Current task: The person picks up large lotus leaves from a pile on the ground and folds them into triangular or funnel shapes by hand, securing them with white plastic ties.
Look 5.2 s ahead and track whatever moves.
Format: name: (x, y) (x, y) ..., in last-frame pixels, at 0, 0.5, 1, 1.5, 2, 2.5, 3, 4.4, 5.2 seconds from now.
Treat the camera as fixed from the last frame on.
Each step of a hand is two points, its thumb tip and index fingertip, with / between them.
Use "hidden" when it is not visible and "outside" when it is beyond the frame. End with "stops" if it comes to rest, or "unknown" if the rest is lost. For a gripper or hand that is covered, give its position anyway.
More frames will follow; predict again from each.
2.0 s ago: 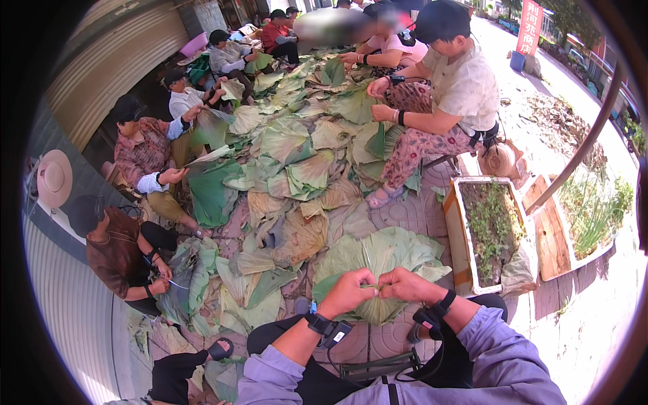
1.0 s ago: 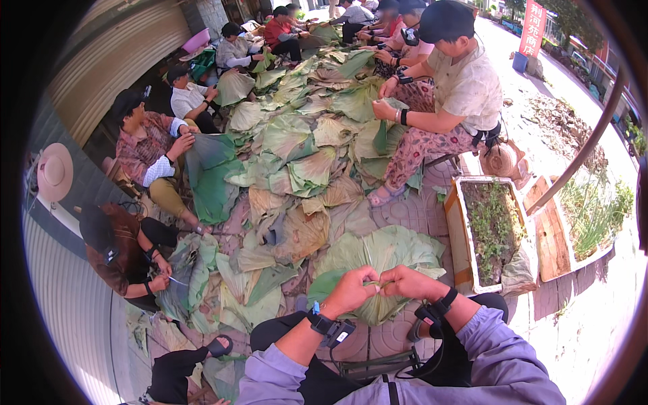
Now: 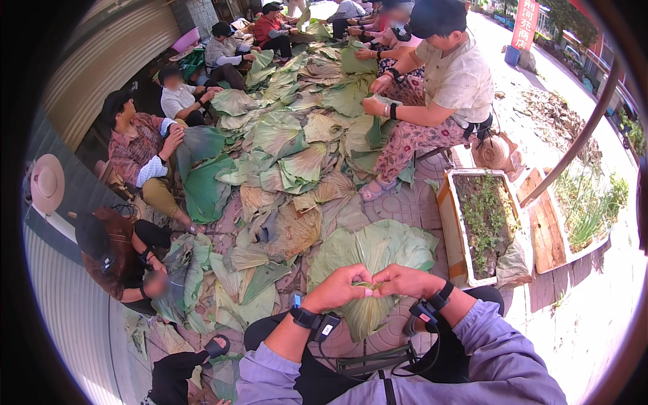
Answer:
green lotus leaf: (368, 309) (367, 299) (367, 287) (362, 270) (362, 256) (292, 255) (382, 264) (388, 278) (391, 280)
left hand: (369, 294)/(369, 284) (368, 288)/(364, 279) (362, 272)/(358, 267) (331, 258)/(331, 249) (275, 243)/(271, 237) (271, 249)/(265, 242) (356, 244)/(358, 243) (377, 282)/(377, 272) (350, 287)/(346, 275)
right hand: (375, 295)/(375, 297) (372, 290)/(374, 289) (374, 274)/(373, 273) (392, 254)/(392, 254) (436, 217)/(434, 218) (445, 222)/(446, 216) (391, 281)/(378, 271) (396, 280)/(402, 267) (400, 282)/(410, 270)

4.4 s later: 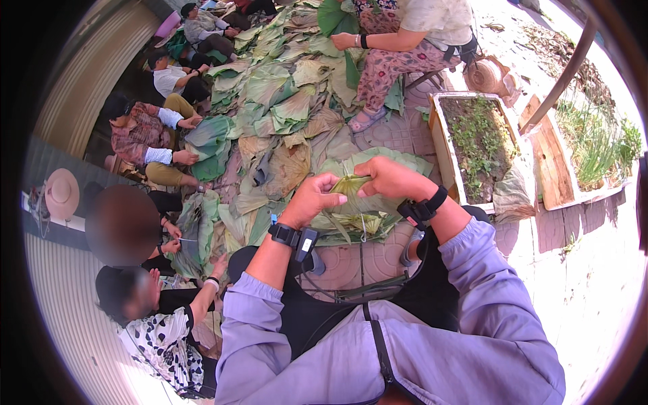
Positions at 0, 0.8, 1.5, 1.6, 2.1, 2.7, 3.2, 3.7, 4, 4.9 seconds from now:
green lotus leaf: (354, 194) (362, 197) (353, 201) (352, 202) (345, 204) (339, 203) (346, 215) (350, 213) (348, 211) (332, 186)
left hand: (344, 199)/(345, 189) (327, 209)/(322, 198) (324, 215)/(316, 210) (322, 214)/(314, 210) (313, 206)/(308, 203) (299, 198)/(289, 186) (340, 209)/(343, 200) (339, 208)/(337, 210) (331, 206)/(330, 210) (302, 192)/(302, 194)
right hand: (361, 195)/(367, 182) (366, 197)/(375, 185) (367, 200)/(372, 188) (367, 200)/(370, 191) (357, 209)/(362, 198) (350, 207)/(353, 197) (348, 215)/(341, 205) (359, 213)/(356, 202) (363, 205)/(361, 197) (524, 217)/(523, 216)

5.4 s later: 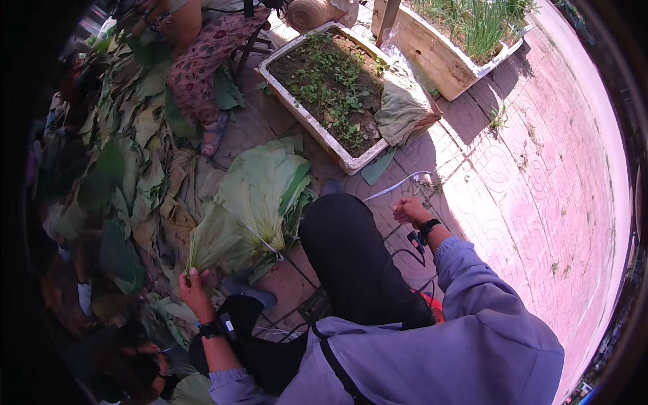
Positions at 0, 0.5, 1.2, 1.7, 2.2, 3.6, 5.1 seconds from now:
green lotus leaf: (213, 238) (207, 234) (203, 221) (199, 225) (218, 235) (238, 245) (238, 245)
white plastic tie: (403, 182) (402, 177) (410, 179) (425, 184) (434, 100) (172, 287) (223, 306)
left hand: (192, 270)/(193, 269) (189, 266)/(192, 266) (193, 256)/(192, 253) (199, 255)/(196, 252) (247, 242)/(234, 236) (230, 274)/(240, 271) (146, 352)/(143, 346)
right hand: (393, 208)/(396, 207) (378, 191)/(380, 192) (408, 182)/(407, 186) (430, 175)/(429, 175) (444, 97)/(429, 82) (214, 277)/(214, 274) (222, 278)/(227, 286)

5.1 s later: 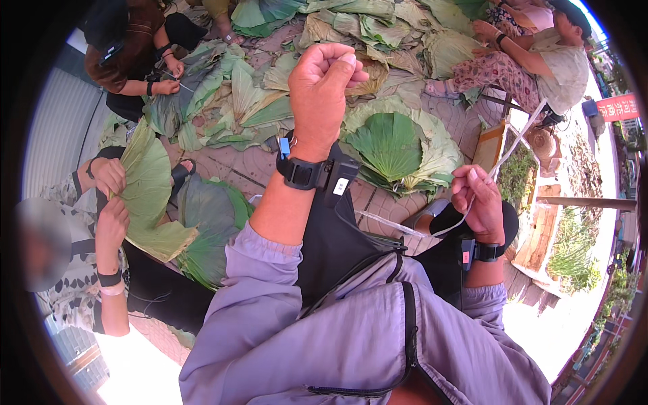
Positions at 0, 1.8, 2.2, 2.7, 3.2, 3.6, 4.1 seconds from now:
white plastic tie: (484, 185) (453, 183) (453, 181) (464, 182) (483, 166) (493, 139) (493, 120)
white plastic tie: (255, 197) (276, 206) (262, 200) (256, 165) (339, 90) (456, 113) (430, 123)
left hand: (348, 56)/(349, 51) (296, 211)/(297, 213) (250, 197)/(256, 194) (215, 176)/(222, 169) (293, 97)/(305, 86) (436, 114)/(440, 114) (446, 171)/(445, 172)
right hand: (475, 171)/(459, 173) (445, 179)/(435, 185) (447, 174)/(437, 180) (453, 179)/(443, 183) (466, 171)/(456, 174) (476, 153)/(463, 154) (477, 128)/(467, 128)

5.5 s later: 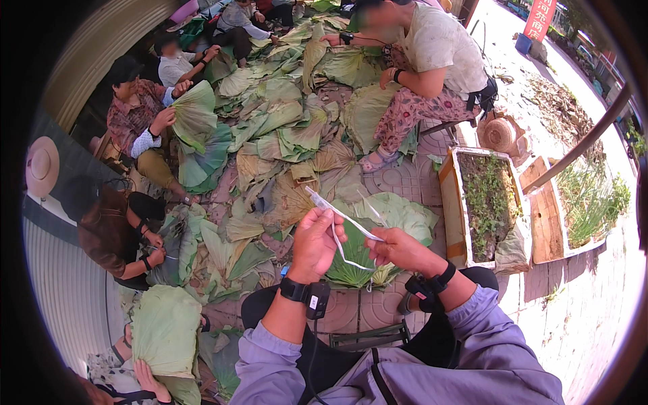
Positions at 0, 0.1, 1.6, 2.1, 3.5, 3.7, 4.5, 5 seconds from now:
white plastic tie: (364, 232) (363, 231) (425, 211) (409, 195) (394, 205) (436, 207) (425, 212) (402, 210)
white plastic tie: (339, 248) (338, 241) (356, 200) (318, 222) (363, 248) (394, 191) (329, 203) (363, 202)
left hand: (326, 213)/(333, 211) (323, 211)/(328, 208) (363, 233)/(364, 227) (361, 236)/(364, 234) (354, 230)/(359, 225) (364, 241)/(367, 235) (371, 253)/(371, 243) (366, 243)/(363, 239)
right hand: (369, 243)/(370, 250) (371, 244)/(373, 251) (374, 230)/(381, 237) (377, 230)/(376, 235) (376, 237)/(374, 240) (377, 235)/(377, 237) (378, 246)/(373, 242) (376, 239)/(375, 238)

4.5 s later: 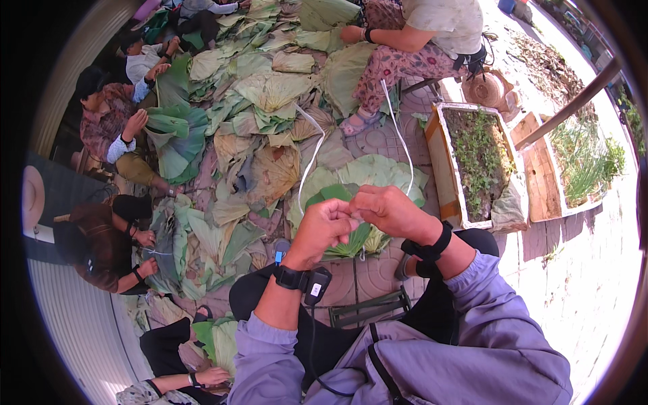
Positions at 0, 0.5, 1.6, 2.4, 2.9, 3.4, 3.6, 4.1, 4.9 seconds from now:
white plastic tie: (411, 174) (385, 173) (370, 170) (371, 170) (393, 170) (382, 175) (386, 166) (380, 170) (370, 198)
white plastic tie: (306, 174) (341, 169) (337, 176) (322, 165) (321, 172) (333, 187) (316, 172) (343, 181) (340, 183)
left hand: (356, 223)/(355, 212) (349, 213)/(346, 209) (349, 210)/(341, 207) (344, 214)/(344, 213) (342, 212)/(336, 208) (340, 208)/(333, 206) (340, 207)/(335, 205) (337, 208)/(332, 202) (343, 212)/(343, 205)
right hand: (363, 215)/(357, 211) (360, 207)/(358, 206) (356, 215)/(356, 216) (358, 215)/(357, 212) (357, 216)/(357, 212) (354, 219)/(356, 211) (355, 217)/(357, 211) (362, 206)/(362, 201) (377, 191)/(376, 185)

